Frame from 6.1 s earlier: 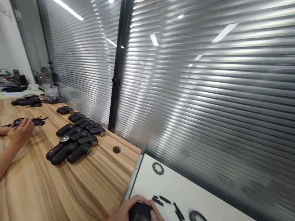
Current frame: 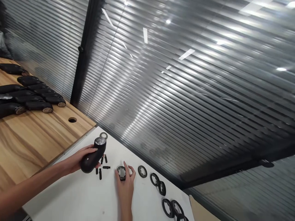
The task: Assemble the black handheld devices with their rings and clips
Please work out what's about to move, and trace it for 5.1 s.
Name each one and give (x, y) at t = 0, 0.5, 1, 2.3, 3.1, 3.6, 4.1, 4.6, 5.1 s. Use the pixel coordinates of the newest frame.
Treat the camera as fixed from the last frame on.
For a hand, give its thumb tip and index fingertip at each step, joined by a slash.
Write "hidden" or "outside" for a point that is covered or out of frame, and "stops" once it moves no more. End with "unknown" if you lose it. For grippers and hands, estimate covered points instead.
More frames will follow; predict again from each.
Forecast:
black handheld device with round metal head: (94, 155) (87, 164) (70, 172) (70, 171) (70, 172) (69, 172) (69, 171) (67, 174) (69, 170)
black battery cover: hidden hidden (75, 186) hidden hidden (103, 179) (103, 179) (103, 179) (105, 180)
small black clip: (100, 174) (100, 174) (100, 174) (104, 177) hidden hidden hidden (74, 182) hidden
left hand: (98, 148)/(101, 149) (88, 152)/(96, 149) (65, 147)/(72, 146) (66, 153)/(71, 151) (67, 152)/(71, 151) (66, 151)/(70, 151) (65, 150)/(70, 151) (65, 153)/(72, 150) (64, 154)/(70, 147)
right hand: (118, 168)/(122, 163) (111, 170)/(93, 181) (73, 177)/(74, 178) (100, 172)/(97, 173) (104, 172)/(98, 171) (78, 171)/(74, 173) (78, 172)/(76, 178) (74, 175)/(75, 172) (105, 186)/(108, 173)

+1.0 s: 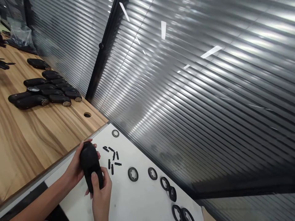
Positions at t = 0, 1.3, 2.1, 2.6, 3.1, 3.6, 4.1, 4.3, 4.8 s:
black battery cover: (94, 179) hidden hidden (119, 176) (119, 176) (119, 176) (119, 177) (118, 181) (92, 169)
small black clip: (112, 169) (116, 174) hidden hidden hidden (91, 173) hidden hidden hidden
left hand: (88, 142)/(92, 141) (85, 146)/(89, 144) (86, 145)/(88, 145) (85, 144)/(88, 144) (85, 143)/(87, 145) (84, 146)/(90, 144) (82, 146)/(88, 141) (83, 147)/(88, 143) (83, 146)/(87, 144)
right hand: (93, 171)/(92, 171) (114, 168)/(110, 169) (118, 169)/(111, 168) (96, 165)/(92, 166) (96, 165)/(94, 170) (92, 168)/(92, 165) (117, 182)/(121, 170) (114, 183)/(117, 172) (87, 167)/(93, 161)

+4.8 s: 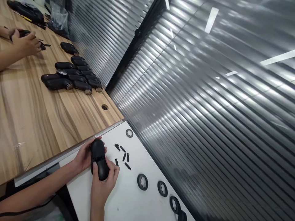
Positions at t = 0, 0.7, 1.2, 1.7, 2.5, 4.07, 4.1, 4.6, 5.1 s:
black handheld device with round metal head: (98, 157) (98, 158) (97, 158) (100, 159) (109, 170) (99, 208) (99, 205) (101, 169) (102, 162)
curved dark front cover: hidden hidden hidden hidden (105, 182) (116, 199) (116, 198) (117, 202) (105, 201)
left hand: (96, 140)/(101, 139) (97, 140)/(101, 138) (97, 140)/(100, 139) (101, 142)/(101, 141) (113, 170)/(113, 163) outside/(114, 195) outside/(113, 193) (101, 154)/(105, 155) unknown
right hand: (97, 163)/(104, 158) (95, 164)/(103, 159) (94, 165)/(102, 159) (98, 163)/(106, 159) (116, 177)/(111, 170) (130, 179)/(121, 185) (131, 179)/(121, 185) (138, 184)/(125, 193) (118, 182)/(118, 187)

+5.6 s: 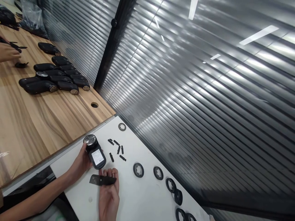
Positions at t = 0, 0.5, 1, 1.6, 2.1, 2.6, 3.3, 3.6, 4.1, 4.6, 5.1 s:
black handheld device with round metal head: (94, 152) (100, 158) (100, 166) (104, 167) (97, 166) (96, 164) (91, 165) (91, 164) (92, 165) (91, 164) (92, 167)
curved dark front cover: (103, 180) (105, 169) (101, 174) hidden hidden hidden hidden hidden hidden hidden hidden
left hand: (89, 140)/(97, 144) (94, 147)/(96, 144) (99, 157)/(101, 151) (97, 152)/(103, 145) (95, 154)/(94, 148) (93, 147)/(95, 142) (94, 147)/(93, 142) (93, 146)/(92, 142) (93, 147)/(91, 142) (92, 146)/(91, 142) (94, 148)/(96, 143)
right hand: (109, 181)/(112, 170) (105, 167)/(109, 164) (99, 170)/(105, 159) (99, 173)/(106, 166) (101, 168)/(99, 169) (104, 173)/(99, 168) (100, 173)/(100, 167) (98, 174)/(100, 165) (96, 169)/(102, 161) (95, 169)/(96, 165) (94, 172)/(94, 173)

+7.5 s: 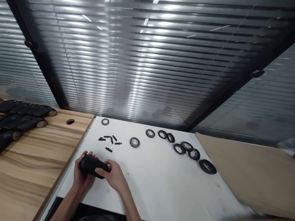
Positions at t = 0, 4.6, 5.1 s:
black handheld device with round metal head: (93, 166) (44, 155) (44, 155)
black handheld device with round metal head: hidden (115, 177) (121, 181)
left hand: (85, 154)/(86, 152) (111, 176)/(111, 154) (117, 184)/(114, 160)
right hand: (95, 170)/(102, 170) (116, 176)/(120, 158) (134, 166)/(124, 159)

